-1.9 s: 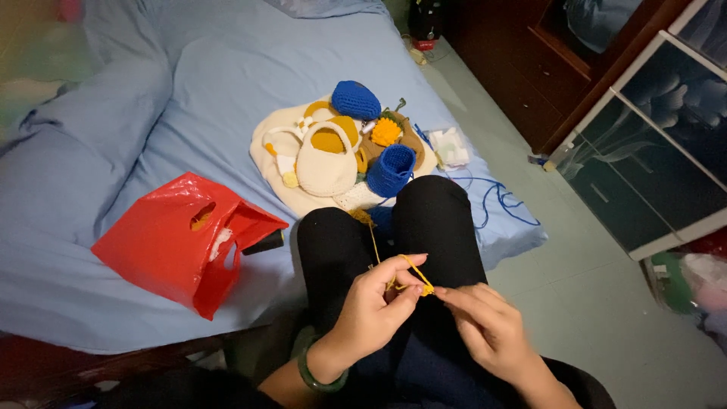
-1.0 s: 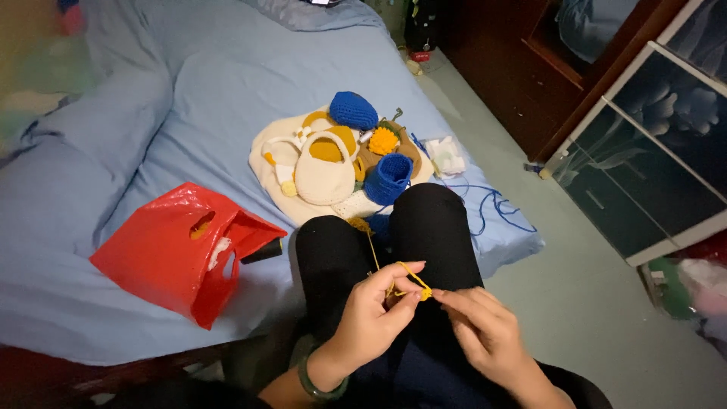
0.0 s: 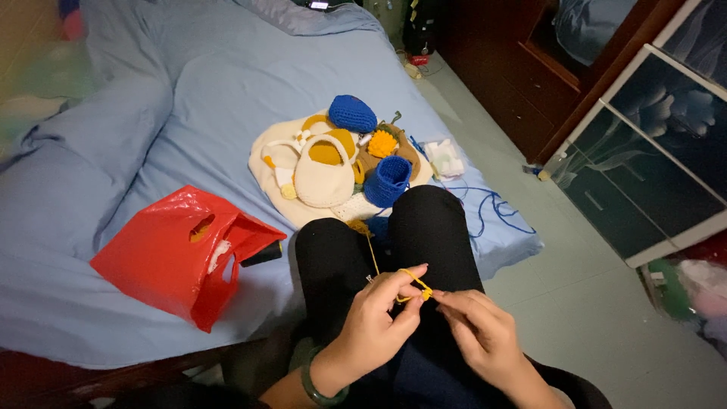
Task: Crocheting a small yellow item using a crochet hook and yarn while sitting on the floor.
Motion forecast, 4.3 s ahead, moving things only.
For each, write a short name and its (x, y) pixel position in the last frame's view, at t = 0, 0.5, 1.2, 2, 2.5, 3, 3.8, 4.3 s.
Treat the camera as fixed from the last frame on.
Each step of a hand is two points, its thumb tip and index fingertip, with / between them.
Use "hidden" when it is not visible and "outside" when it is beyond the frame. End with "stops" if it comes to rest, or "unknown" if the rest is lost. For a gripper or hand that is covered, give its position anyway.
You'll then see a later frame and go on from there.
yellow-handled crochet hook: (437, 298) (439, 300) (440, 305) (447, 305) (459, 320) (451, 312) (436, 306) hidden
left hand: (418, 303)/(425, 271) (420, 301)/(423, 263) (412, 303)/(429, 279) (421, 304)/(434, 279) (422, 309)/(438, 281) (418, 310)/(438, 281) (419, 306)/(432, 283) (419, 298)/(429, 275)
right hand: (448, 318)/(436, 296) (443, 312)/(436, 295) (453, 317)/(436, 303) (455, 309)/(432, 289) (457, 309)/(432, 290) (456, 310)/(434, 293) (463, 326)/(433, 304) (457, 316)/(434, 291)

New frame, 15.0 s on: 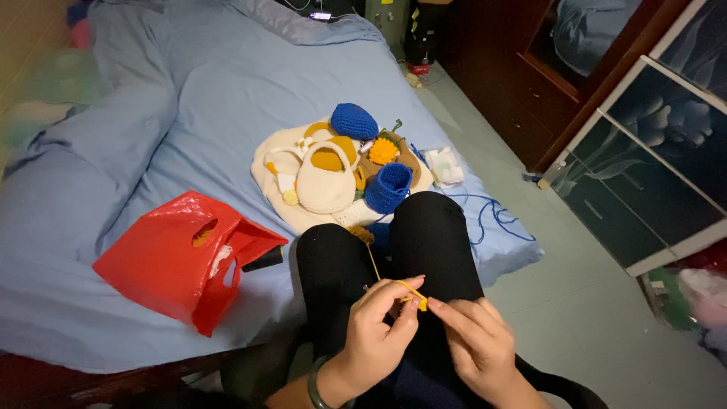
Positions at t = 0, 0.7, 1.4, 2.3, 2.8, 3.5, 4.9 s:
left hand: (417, 305)/(423, 282) (418, 306)/(422, 284) (417, 303)/(422, 278) (418, 302)/(424, 278) (417, 297)/(419, 267) (413, 298)/(419, 269) (419, 305)/(427, 273)
right hand: (447, 325)/(432, 304) (445, 328)/(432, 304) (446, 316)/(433, 294) (436, 318)/(430, 297) (435, 313)/(431, 291) (446, 319)/(427, 289) (448, 306)/(433, 278)

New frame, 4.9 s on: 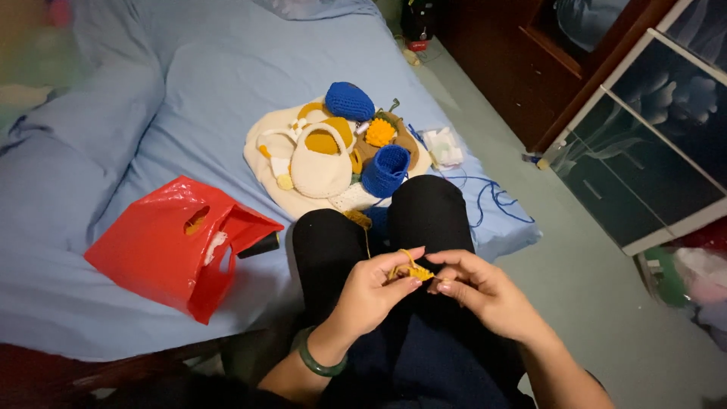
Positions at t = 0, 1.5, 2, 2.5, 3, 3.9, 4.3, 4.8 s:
small yellow crochet piece: (420, 273) (419, 273) (419, 275) (418, 279) (425, 287) (422, 275) (423, 275) (420, 282)
yellow-handled crochet hook: (440, 279) (440, 284) (443, 286) (450, 294) (441, 296) (438, 284) (438, 282) (440, 289)
left hand: (416, 286)/(424, 254) (415, 281)/(415, 242) (415, 285)/(417, 253) (413, 287)/(421, 249) (417, 294)/(433, 263) (414, 280)/(416, 269) (415, 281)/(418, 244) (412, 280)/(426, 255)
right hand: (445, 287)/(430, 259) (434, 295)/(434, 273) (439, 295)/(438, 282) (446, 304)/(440, 291) (446, 302)/(428, 276) (435, 296)/(435, 273) (441, 298)/(439, 283) (451, 307)/(442, 290)

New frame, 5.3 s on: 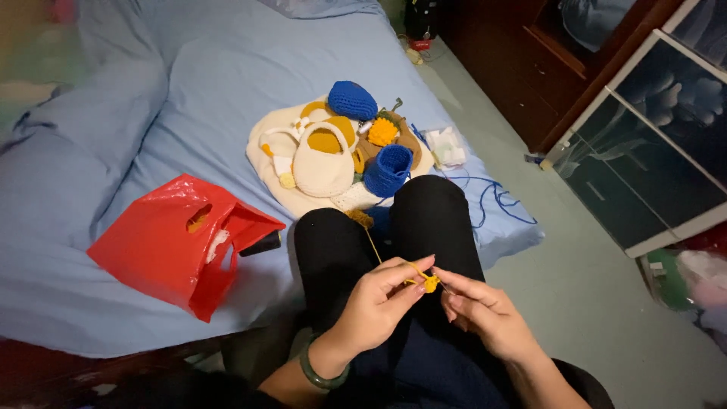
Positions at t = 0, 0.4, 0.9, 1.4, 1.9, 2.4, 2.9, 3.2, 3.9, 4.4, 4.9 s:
small yellow crochet piece: (431, 284) (427, 285) (430, 278) (425, 281) (420, 280) (436, 279) (427, 278) (430, 278) (443, 271) (458, 228) (420, 158)
yellow-handled crochet hook: (445, 289) (444, 295) (440, 288) (453, 292) (458, 298) (453, 287) (451, 287) (448, 288) (452, 277) (466, 214) (427, 146)
small bundle of yellow yarn: (359, 217) (359, 217) (359, 217) (359, 217) (359, 217) (359, 217) (359, 217) (359, 217) (359, 217) (355, 209) (349, 200)
left hand: (418, 292)/(433, 263) (424, 293)/(434, 273) (423, 287)/(429, 257) (420, 291)/(418, 291) (413, 285)/(424, 252) (426, 291)/(423, 287) (416, 285)/(429, 253) (430, 283)/(435, 256) (437, 284)/(437, 238) (397, 210)/(410, 196) (282, 37)/(296, 25)
right hand: (456, 300)/(435, 273) (454, 305)/(432, 282) (443, 295)/(433, 275) (448, 303)/(452, 273) (454, 309)/(454, 275) (460, 295)/(441, 268) (460, 293)/(439, 270) (456, 294)/(435, 273) (457, 277)/(442, 260) (470, 229)/(468, 234) (432, 160)/(434, 168)

